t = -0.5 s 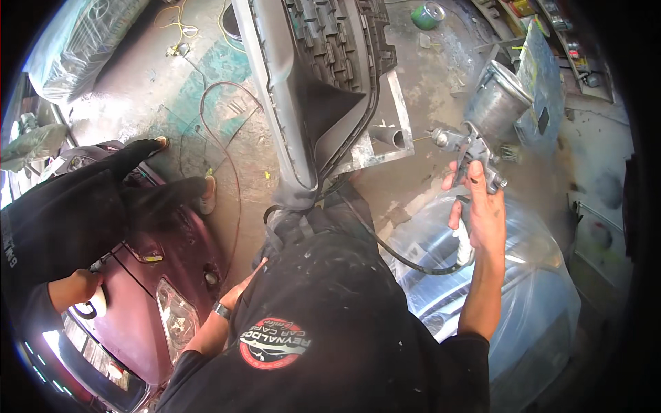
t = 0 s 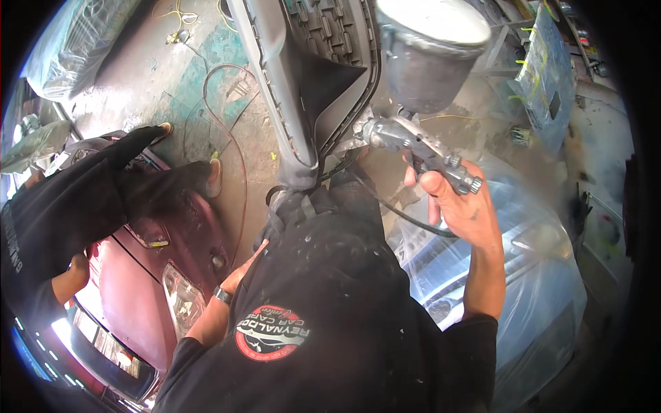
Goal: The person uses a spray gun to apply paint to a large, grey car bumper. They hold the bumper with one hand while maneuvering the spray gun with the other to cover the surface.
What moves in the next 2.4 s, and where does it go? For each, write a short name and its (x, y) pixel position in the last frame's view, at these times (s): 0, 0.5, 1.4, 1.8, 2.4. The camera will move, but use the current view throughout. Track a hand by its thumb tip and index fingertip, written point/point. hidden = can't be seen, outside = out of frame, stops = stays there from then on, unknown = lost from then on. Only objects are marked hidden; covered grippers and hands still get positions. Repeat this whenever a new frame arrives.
metal paint spray gun with cup: (418, 114) (396, 164) (375, 206) (411, 215) (399, 237)
left hand: (270, 247)/(281, 250) (272, 247)/(284, 251) (251, 246)/(266, 254) (249, 246)/(264, 254) (251, 285)/(255, 279)
right hand: (423, 173)/(413, 169) (411, 225)/(416, 201) (357, 254)/(370, 244) (388, 261)/(383, 246) (384, 267)/(370, 252)

